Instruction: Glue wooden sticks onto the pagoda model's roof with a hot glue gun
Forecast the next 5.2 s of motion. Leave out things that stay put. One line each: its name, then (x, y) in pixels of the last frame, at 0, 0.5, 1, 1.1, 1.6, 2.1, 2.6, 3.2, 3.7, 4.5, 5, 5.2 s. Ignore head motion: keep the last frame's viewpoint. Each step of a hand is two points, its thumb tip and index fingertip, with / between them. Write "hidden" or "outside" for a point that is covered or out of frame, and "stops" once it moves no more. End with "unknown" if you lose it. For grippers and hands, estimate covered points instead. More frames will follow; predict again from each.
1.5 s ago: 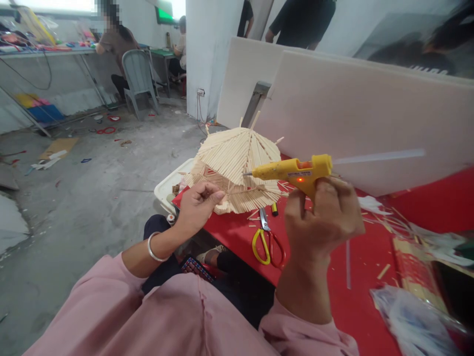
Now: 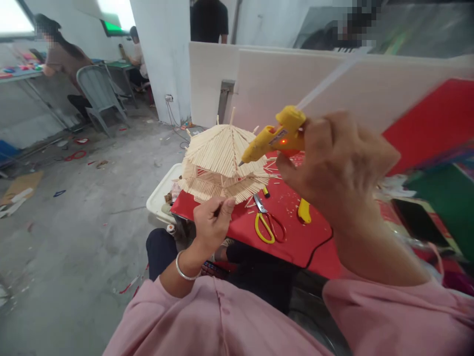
yellow hot glue gun: (278, 135) (264, 140) (263, 136) (263, 135) (262, 140) (262, 141) (267, 131) (267, 109) (263, 99) (260, 99) (263, 102) (263, 102)
left hand: (234, 198)/(230, 217) (228, 197)/(228, 209) (225, 200)/(226, 209) (226, 201)/(226, 210) (227, 200)/(228, 210) (226, 200)/(227, 208) (227, 199)/(228, 209) (228, 197)/(228, 206) (227, 195)/(228, 204) (230, 197)/(230, 206) stops
right hand: (283, 149)/(296, 126) (278, 146)/(280, 133) (282, 141)/(276, 130) (281, 141)/(276, 128) (284, 141)/(276, 134) (285, 143)/(274, 133) (286, 136)/(277, 123) (276, 122)/(282, 107) (274, 110)/(278, 101) (272, 107)/(276, 97) (277, 109)/(278, 99) (277, 110)/(276, 100)

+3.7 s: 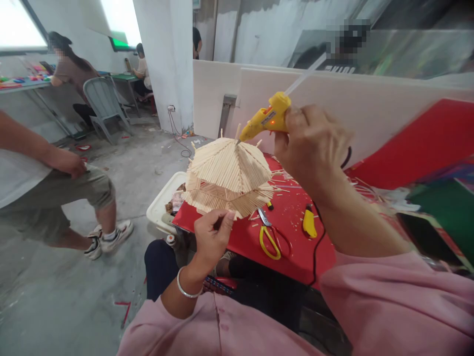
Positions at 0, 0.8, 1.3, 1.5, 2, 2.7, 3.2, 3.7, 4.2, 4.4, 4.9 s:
yellow hot glue gun: (268, 117) (265, 117) (268, 120) (268, 120) (269, 124) (275, 119) (269, 125) (268, 119) (268, 124) (267, 125) (273, 138)
left hand: (234, 211)/(233, 220) (236, 214)/(236, 222) (237, 213)/(237, 221) (237, 213)/(237, 222) (238, 214)/(238, 224) (237, 216)/(238, 225) (237, 218)/(238, 225) (237, 216)/(237, 225) (238, 217)/(238, 226) stops
right hand: (280, 127)/(282, 119) (278, 125)/(280, 115) (283, 127)/(282, 117) (282, 129)/(281, 118) (285, 132)/(281, 120) (273, 138)/(289, 113) (273, 141)/(275, 120) (281, 133)/(276, 121) (281, 138)/(276, 125) (279, 139)/(277, 127) (284, 150)/(284, 141)

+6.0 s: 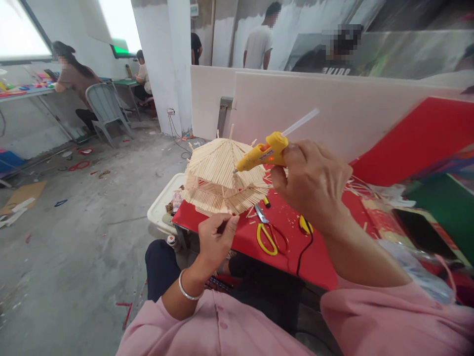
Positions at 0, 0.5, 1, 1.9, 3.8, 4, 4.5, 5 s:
yellow hot glue gun: (266, 152) (268, 168) (305, 145) (325, 173) (273, 127) (268, 127) (263, 124) (261, 123)
left hand: (236, 216)/(237, 224) (236, 215)/(237, 221) (228, 213)/(229, 233) (215, 216)/(210, 214) unknown
right hand: (281, 162)/(276, 153) (285, 174)/(279, 169) (281, 164)/(308, 152) (311, 191)/(313, 186) (268, 144)/(285, 128) (266, 143)/(281, 129) (265, 139)/(277, 122) (264, 137)/(272, 120)

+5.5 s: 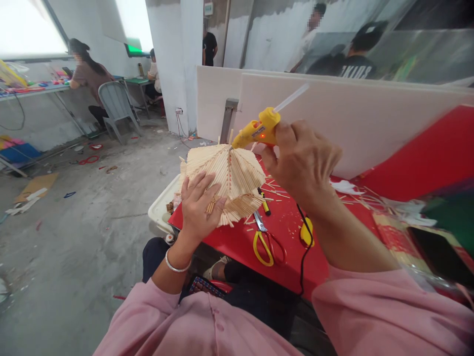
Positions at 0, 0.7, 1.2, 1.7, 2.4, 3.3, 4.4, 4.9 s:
yellow hot glue gun: (258, 130) (255, 130) (259, 136) (261, 137) (261, 142) (261, 139) (264, 140) (305, 179)
left hand: (223, 197)/(221, 188) (222, 198)/(221, 189) (222, 198)/(221, 189) (222, 198)/(220, 189) (222, 198)/(221, 189) (223, 199)/(220, 189) (223, 200)/(220, 191) (231, 226)/(236, 214)
right hand: (265, 144)/(273, 126) (260, 144)/(269, 126) (267, 151)/(273, 133) (270, 151)/(274, 135) (271, 153)/(273, 138) (271, 151)/(274, 136) (270, 154)/(275, 138) (311, 195)/(312, 184)

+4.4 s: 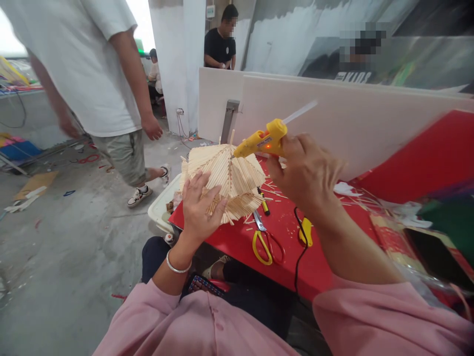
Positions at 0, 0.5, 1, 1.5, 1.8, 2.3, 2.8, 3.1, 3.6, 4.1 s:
yellow hot glue gun: (264, 140) (304, 179) (335, 253) (324, 265) (323, 270) stops
small wooden stick piece: hidden hidden hidden hidden hidden hidden hidden (295, 221) (289, 233) (294, 249)
left hand: (224, 199)/(221, 190) (232, 223)/(237, 212) (252, 238)/(253, 241) (279, 235)/(276, 238) (293, 232)/(287, 236) (286, 226)/(289, 228) (282, 227)/(286, 230) (285, 230)/(284, 233) (297, 232)/(285, 237) (307, 248)/(291, 257)
right hand: (270, 155)/(276, 139) (309, 195)/(311, 185) (341, 267)/(338, 266) (337, 276)/(331, 261) (308, 233)/(313, 224) (309, 218)/(301, 215) (302, 221)/(297, 217) (298, 222)/(293, 221) (290, 235)/(287, 236) (293, 251)/(291, 251)

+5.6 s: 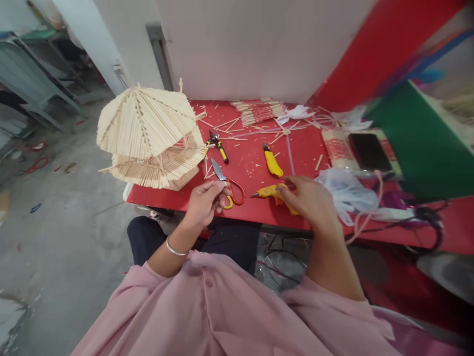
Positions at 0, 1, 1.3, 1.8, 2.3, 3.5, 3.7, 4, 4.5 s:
small wooden stick piece: (228, 184) (189, 176) (158, 156) (141, 115) (137, 112) (141, 114) stops
left hand: (227, 181)/(227, 186) (189, 185)/(197, 177) (156, 168)/(169, 156) (110, 117)/(123, 118) (125, 116)/(140, 117) (128, 118)/(141, 119) (128, 118)/(142, 120) (127, 118)/(142, 118) (129, 121)/(144, 120)
right hand: (277, 184)/(277, 181) (199, 167)/(194, 173) (165, 146)/(163, 154) (139, 109)/(145, 116) (135, 108)/(143, 118) (142, 114)/(154, 118) (139, 115)/(155, 120) unknown

